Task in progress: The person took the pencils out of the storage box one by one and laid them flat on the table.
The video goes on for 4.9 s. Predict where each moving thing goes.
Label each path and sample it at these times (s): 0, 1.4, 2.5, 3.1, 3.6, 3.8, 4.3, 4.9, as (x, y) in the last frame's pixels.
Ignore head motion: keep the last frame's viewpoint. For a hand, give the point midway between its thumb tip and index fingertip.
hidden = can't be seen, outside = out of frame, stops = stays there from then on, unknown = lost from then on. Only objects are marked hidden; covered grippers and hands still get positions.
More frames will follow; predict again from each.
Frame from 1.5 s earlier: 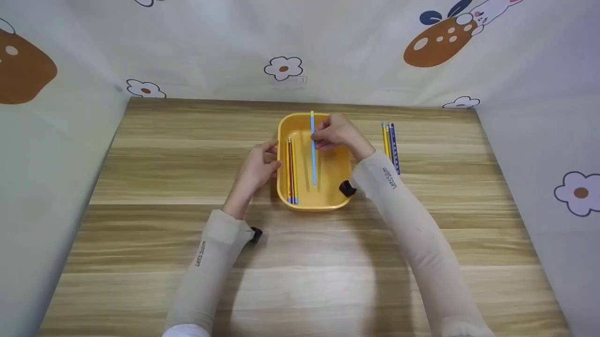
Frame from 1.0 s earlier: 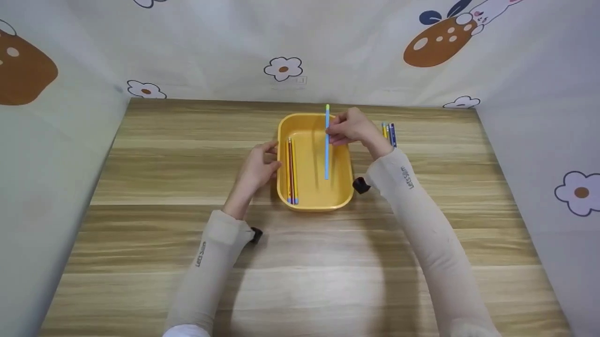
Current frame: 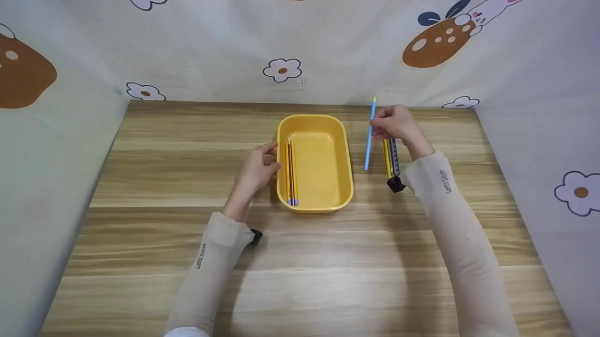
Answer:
light blue pencil: (370, 133) (405, 141) (399, 151) stops
right hand: (369, 125) (401, 136) (394, 145) (393, 144) (396, 142) (395, 139) (389, 135) (383, 132)

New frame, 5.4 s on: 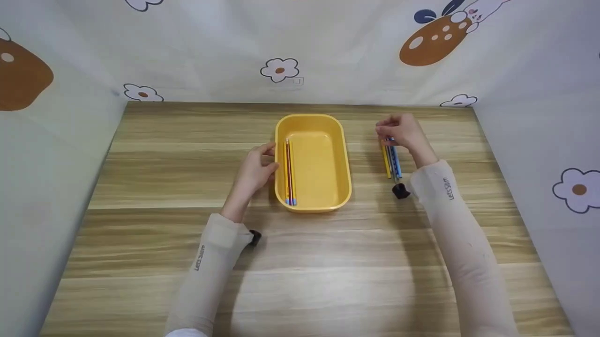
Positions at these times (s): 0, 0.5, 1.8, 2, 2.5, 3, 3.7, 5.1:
yellow pencil with blue cap: (292, 172) (292, 172) (292, 172) (292, 172) (292, 172) (292, 172) (292, 172) (302, 164)
right hand: (373, 130) (364, 129) (320, 132) (312, 136) (295, 147) (290, 155) (287, 163) (295, 152)

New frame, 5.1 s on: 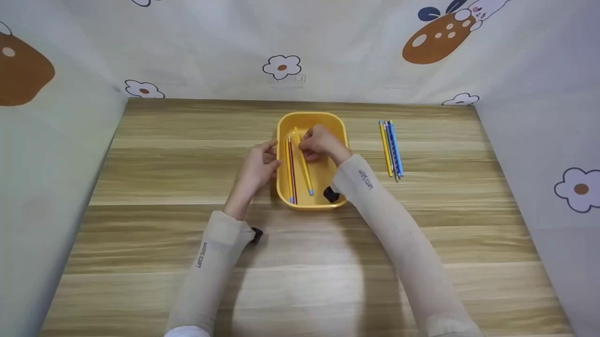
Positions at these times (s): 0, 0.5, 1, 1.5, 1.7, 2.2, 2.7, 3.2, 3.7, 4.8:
yellow pencil with blue cap: (304, 162) (308, 152) (321, 138) (343, 128) (354, 127) (383, 129) (400, 136) (406, 142) (406, 146) (401, 149)
right hand: (297, 150) (305, 141) (317, 127) (340, 116) (350, 115) (379, 118) (397, 126) (403, 133) (402, 138) (395, 139)

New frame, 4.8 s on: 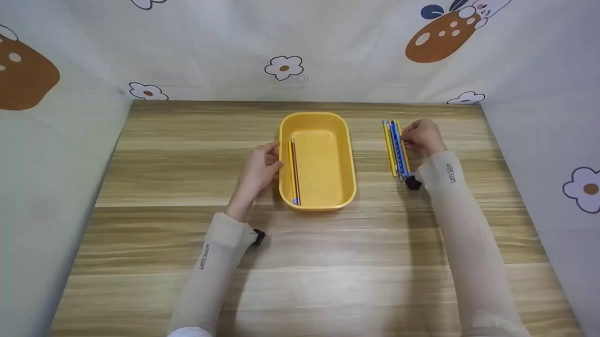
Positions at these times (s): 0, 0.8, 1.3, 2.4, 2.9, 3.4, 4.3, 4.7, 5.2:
right hand: (399, 139) (397, 139) (399, 135) (390, 133) (384, 134) (375, 134) (345, 133) (329, 136) (312, 140)

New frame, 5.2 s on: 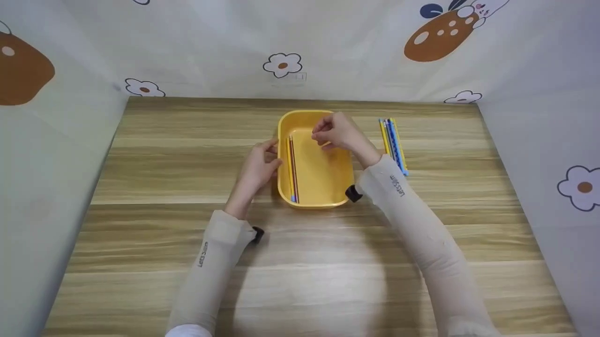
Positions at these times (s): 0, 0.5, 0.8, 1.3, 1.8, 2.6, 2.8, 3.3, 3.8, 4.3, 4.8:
red striped pencil: (294, 168) (294, 168) (294, 168) (294, 168) (295, 169) (299, 167) (300, 164) (303, 158) (312, 145) (338, 133) (366, 128)
right hand: (311, 138) (297, 146) (292, 153) (290, 162) (293, 161) (293, 161) (294, 160) (296, 153) (307, 139) (333, 127) (361, 122)

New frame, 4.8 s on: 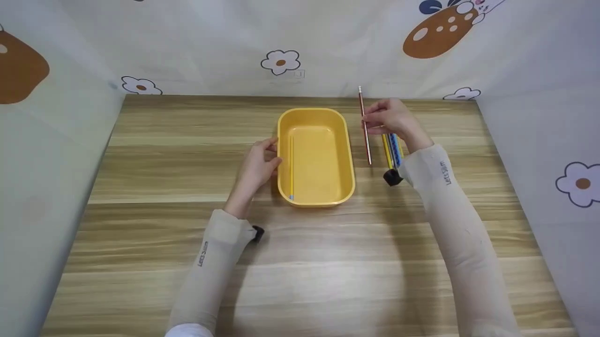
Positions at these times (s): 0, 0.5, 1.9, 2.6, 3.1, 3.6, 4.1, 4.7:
red striped pencil: (365, 125) (389, 128) (406, 142) (401, 143) stops
right hand: (360, 120) (382, 121) (401, 139) (397, 140) (397, 140) (398, 139) (398, 134) (391, 130)

